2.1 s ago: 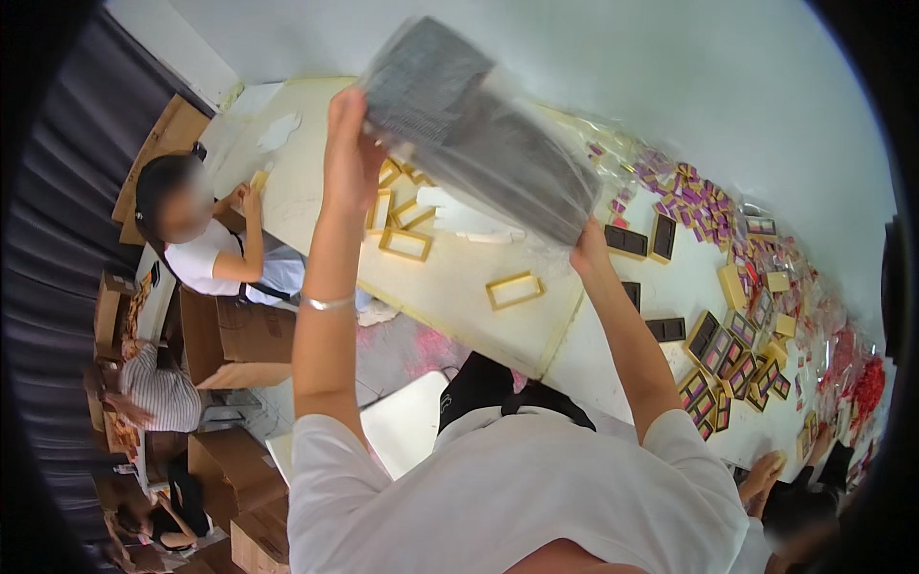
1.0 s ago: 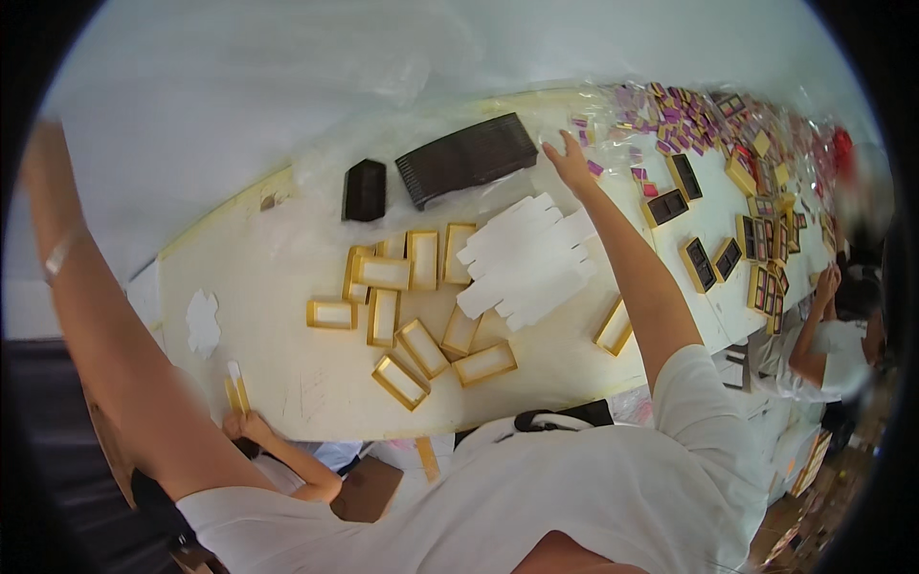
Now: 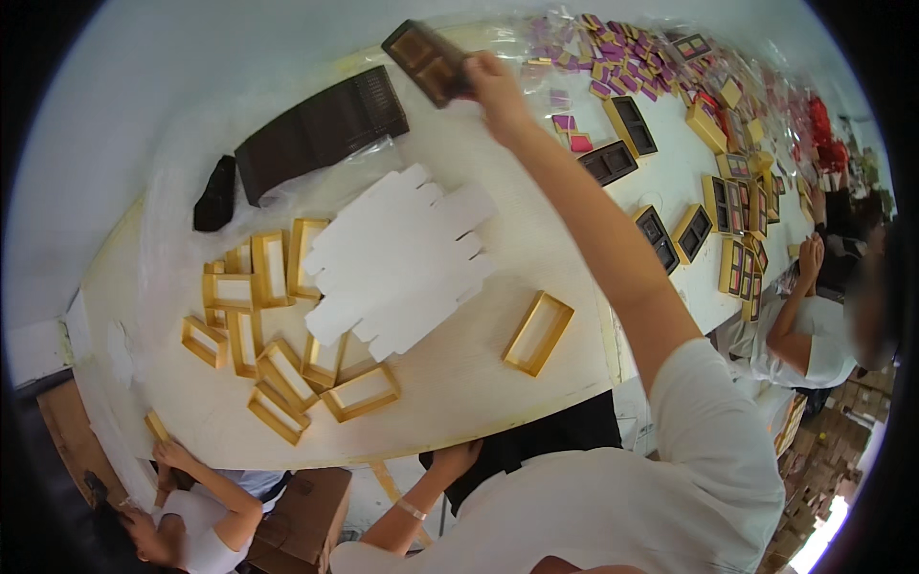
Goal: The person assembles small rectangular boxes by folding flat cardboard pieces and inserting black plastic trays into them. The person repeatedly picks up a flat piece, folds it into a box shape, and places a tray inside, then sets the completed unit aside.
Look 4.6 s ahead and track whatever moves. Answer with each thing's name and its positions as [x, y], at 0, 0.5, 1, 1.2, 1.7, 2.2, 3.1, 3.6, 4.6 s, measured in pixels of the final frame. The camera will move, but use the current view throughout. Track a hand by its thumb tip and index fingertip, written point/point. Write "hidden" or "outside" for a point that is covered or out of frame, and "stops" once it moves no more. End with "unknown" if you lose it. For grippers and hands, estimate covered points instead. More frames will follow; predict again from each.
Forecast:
gold cardboard box: [538, 333] [538, 333] [538, 333] [538, 333] [518, 352] [513, 362] hidden hidden hidden
black plastic tray: [428, 62] [575, 340] [548, 324] [536, 321] [520, 338] [515, 356] hidden hidden hidden
gold cardboard box: [360, 392] [360, 392] [360, 392] [360, 392] [360, 392] [360, 392] [370, 387] [389, 378] [383, 386]
left hand: [480, 433]/[479, 427] [516, 338]/[511, 334] [510, 422]/[507, 412] [524, 434]/[504, 402] [496, 362]/[500, 313] [500, 379]/[507, 328] [385, 398]/[356, 370] [399, 385]/[363, 358] [346, 137]/[313, 103]
right hand: [465, 67]/[456, 71] [594, 326]/[587, 300] [545, 310]/[546, 296] [533, 310]/[547, 297] [552, 347]/[533, 334] [558, 362]/[540, 358] [628, 238]/[635, 207] [378, 112]/[395, 75] [407, 70]/[418, 56]

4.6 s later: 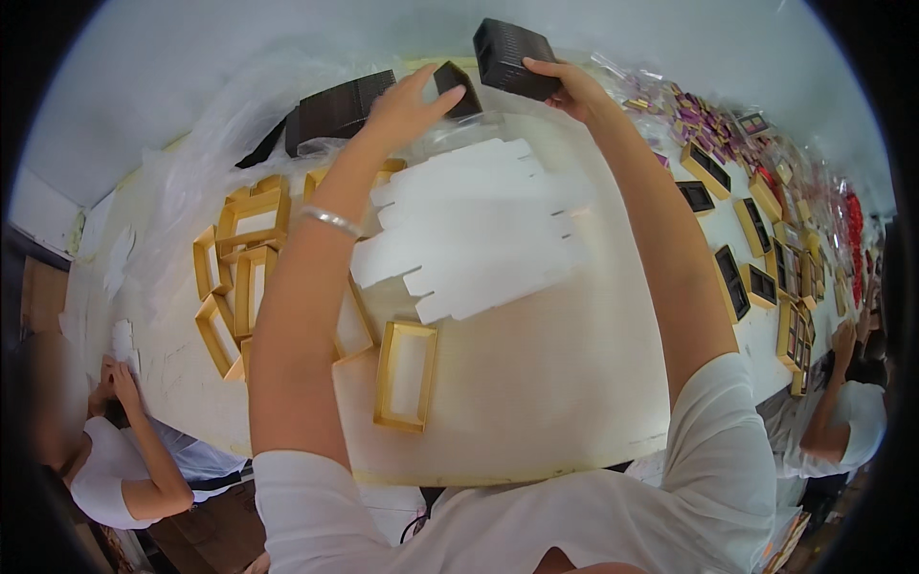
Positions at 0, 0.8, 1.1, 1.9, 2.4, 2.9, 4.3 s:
short stack of black trays: [515, 60] [609, 323] [591, 295] stops
black plastic tray: [458, 89] [443, 109] stops
gold cardboard box: [406, 375] [406, 375] [408, 365] [559, 430] [572, 430] [596, 404] hidden
black plastic tray: hidden hidden [597, 258] [590, 429] [578, 428] [603, 404] hidden
gold cardboard box: [353, 323] [353, 323] [353, 323] [353, 323] [353, 323] [353, 323] [475, 374]
left hand: [456, 98]/[429, 68] [447, 220]/[427, 185] [426, 409]/[384, 360] [555, 452]/[569, 396] [543, 452]/[559, 399] [512, 418]/[510, 372] [451, 403]/[456, 367]
right hand: [526, 62]/[531, 65] [652, 342]/[641, 334] [627, 279]/[633, 273] [584, 420]/[610, 416] [626, 450]/[613, 431] [634, 428]/[638, 400] [715, 368]/[679, 325]

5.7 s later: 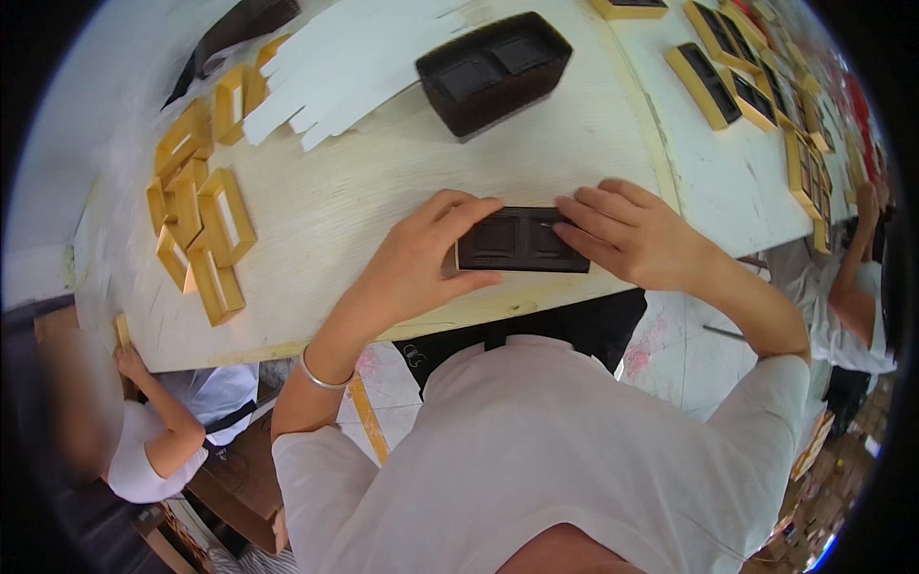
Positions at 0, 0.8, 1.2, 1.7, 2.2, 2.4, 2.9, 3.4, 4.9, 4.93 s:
gold cardboard box: [225, 215] [279, 227] [472, 250] [541, 249] [549, 244] [541, 251] [600, 193] hidden hidden hidden
black plastic tray: hidden [498, 64] [605, 95] [547, 241] [550, 238] [543, 245] [610, 190] hidden hidden hidden
gold cardboard box: [215, 281] [215, 281] [215, 281] [215, 281] [215, 281] [215, 281] [215, 281] [384, 246] [707, 86] [719, 57]
black plastic tray: hidden hidden hidden hidden hidden hidden hidden [508, 68] [714, 79] [728, 51]
left hand: [498, 281]/[503, 207] [283, 276]/[272, 269] [446, 292]/[426, 267] [516, 281]/[520, 209] [521, 284]/[517, 206] [513, 283]/[523, 204] [481, 274]/[455, 192] [381, 293]/[344, 232] [349, 198]/[316, 151] [310, 195]/[280, 159]
right hand: [600, 264]/[572, 225] [559, 85]/[546, 69] [635, 107]/[618, 85] [561, 233]/[556, 196] [600, 261]/[581, 229] [617, 264]/[595, 241] [647, 240]/[642, 185] [578, 90]/[569, 70] [665, 193]/[673, 129] [696, 148]/[712, 89]

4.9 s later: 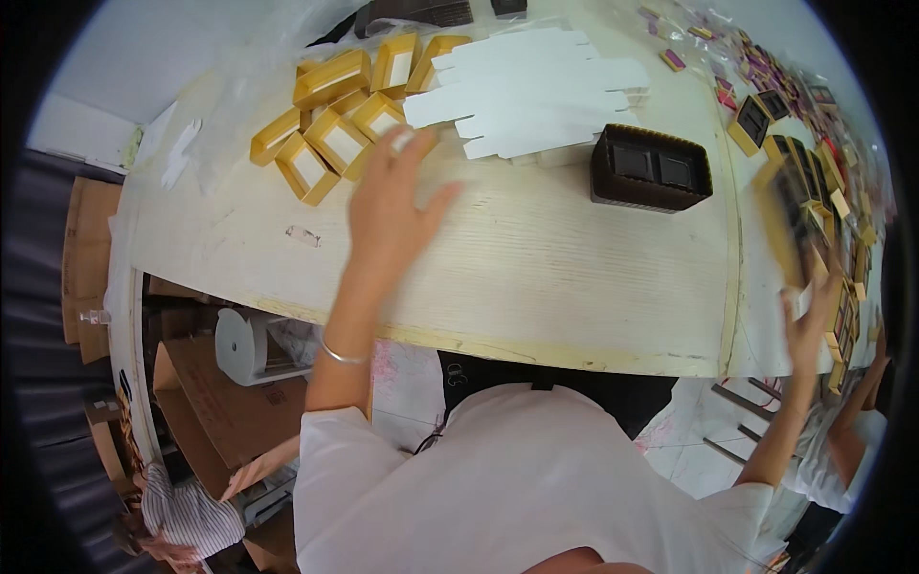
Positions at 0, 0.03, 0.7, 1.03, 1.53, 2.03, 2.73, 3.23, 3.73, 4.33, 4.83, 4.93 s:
gold cardboard box: [787, 222] [802, 200] hidden hidden hidden hidden hidden hidden hidden hidden hidden hidden
black plastic tray: [794, 218] [811, 196] hidden hidden hidden hidden hidden hidden hidden hidden hidden hidden
gold cardboard box: [385, 122] [381, 136] [534, 258] [565, 271] [609, 288] [598, 301] hidden hidden hidden hidden hidden hidden
black plastic tray: hidden hidden [653, 150] [691, 264] [617, 285] [601, 298] hidden hidden hidden hidden hidden hidden
gold cardboard box: [339, 142] [339, 142] [339, 142] [339, 142] [339, 142] [339, 142] [334, 204] [582, 293] [627, 318] [621, 311] [609, 324] [608, 319]
black plastic tray: hidden hidden hidden hidden hidden hidden hidden [733, 146] [632, 315] [623, 310] [608, 326] [606, 317]
left hand: [477, 214]/[465, 160] [437, 195]/[424, 152] [520, 304]/[510, 216] [539, 308]/[544, 230] [577, 313]/[602, 245] [569, 321]/[604, 258] [333, 238]/[307, 195] [548, 320]/[561, 252] [591, 337]/[617, 267] [581, 343]/[611, 276] [560, 330]/[605, 276] [552, 331]/[596, 273]
right hand: [730, 301]/[750, 250] [764, 271]/[789, 225] [690, 184]/[693, 178] [737, 245]/[733, 258] [624, 264]/[652, 246] [649, 342]/[641, 303] [722, 214]/[727, 170] [737, 228]/[747, 192] [658, 308]/[656, 270] [664, 355]/[661, 334] [652, 369]/[651, 349] [648, 360]/[648, 337]

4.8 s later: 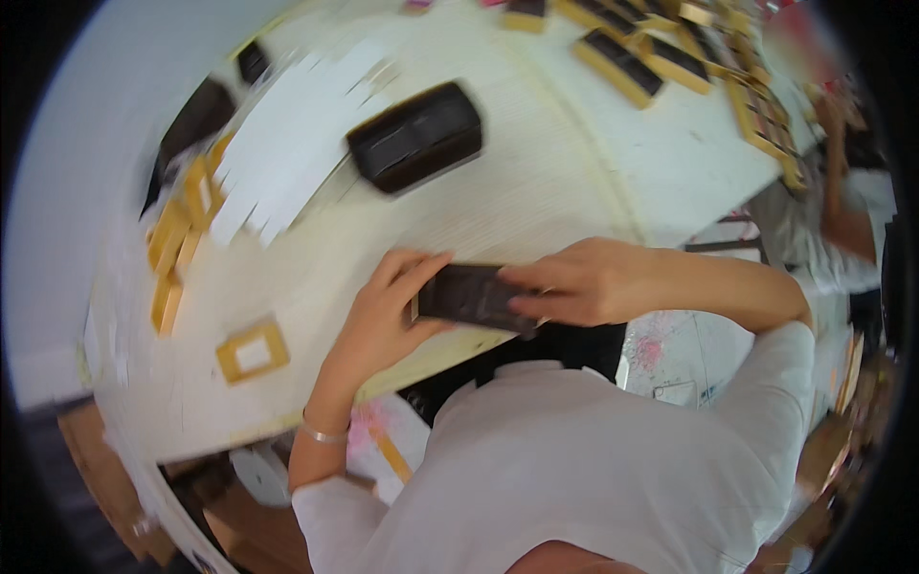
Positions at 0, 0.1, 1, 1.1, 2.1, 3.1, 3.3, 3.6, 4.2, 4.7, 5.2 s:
gold cardboard box: [474, 298] [474, 293] [481, 272] [479, 271] hidden hidden hidden hidden hidden hidden hidden
black plastic tray: [478, 298] [473, 291] [481, 269] [480, 268] hidden hidden hidden hidden hidden hidden hidden
gold cardboard box: [253, 352] [253, 352] [253, 352] [253, 352] [253, 373] [492, 258] [487, 262] [486, 262] [506, 269] [628, 42] hidden
black plastic tray: hidden hidden hidden hidden [438, 125] [506, 246] [498, 254] [496, 257] [515, 264] [633, 33] hidden
left hand: [445, 325]/[448, 255] [439, 330]/[439, 258] [466, 309]/[477, 270] [472, 307]/[479, 264] [283, 389]/[246, 339] [464, 300]/[451, 226] [462, 308]/[450, 231] [455, 309]/[450, 232] [457, 310]/[457, 236] [212, 228]/[206, 220] [227, 192]/[235, 187]
right hand: [551, 310]/[532, 295] [543, 303]/[525, 284] [544, 280]/[508, 258] [542, 278]/[501, 260] [511, 143]/[472, 105] [515, 219]/[502, 190] [564, 264]/[524, 231] [560, 256]/[525, 242] [573, 286]/[534, 256] [676, 66]/[674, 9] [489, 138]/[482, 121]

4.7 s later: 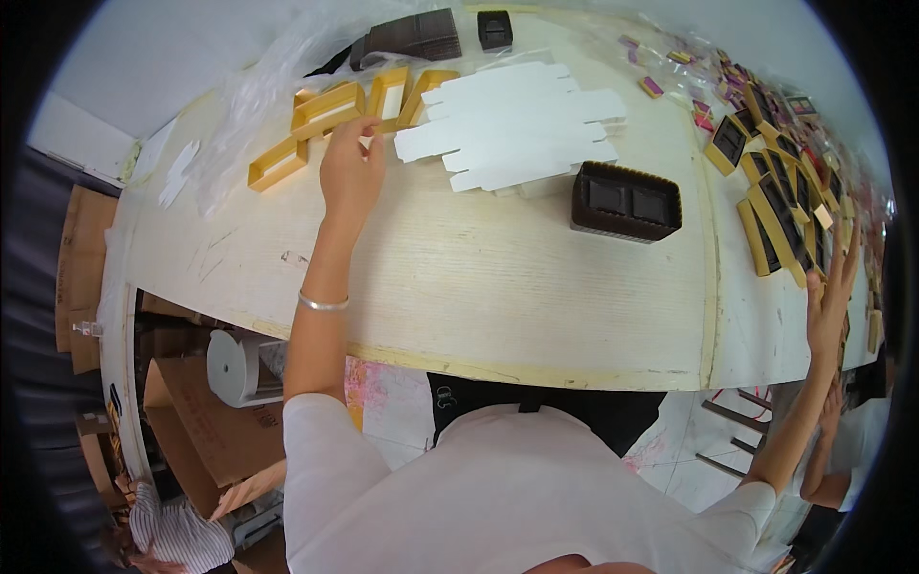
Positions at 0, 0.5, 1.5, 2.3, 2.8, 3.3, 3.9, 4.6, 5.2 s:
gold cardboard box: [388, 98] [378, 95] [598, 326] [599, 330] [783, 243] hidden hidden hidden hidden
black plastic tray: hidden [627, 187] [648, 342] [597, 328] [789, 244] hidden hidden hidden hidden
gold cardboard box: [425, 93] [425, 93] [425, 93] [425, 93] [425, 93] [345, 143] [611, 358] [627, 354] [604, 339]
black plastic tray: hidden hidden hidden hidden hidden [620, 195] [675, 330] [639, 353] [612, 336]
left hand: [381, 138]/[377, 126] [403, 117]/[407, 118] [559, 367]/[585, 290] [562, 353]/[596, 288] [464, 208]/[451, 160] [329, 162]/[322, 160] [554, 380]/[581, 326] [600, 370]/[636, 311] [574, 359]/[612, 296]
right hand: [795, 257]/[816, 218] [658, 232]/[664, 218] [666, 320]/[651, 320] [640, 364]/[634, 323] [783, 312]/[799, 280] [655, 233]/[655, 224] [723, 333]/[695, 301] [670, 328]/[673, 320] [642, 383]/[642, 335]

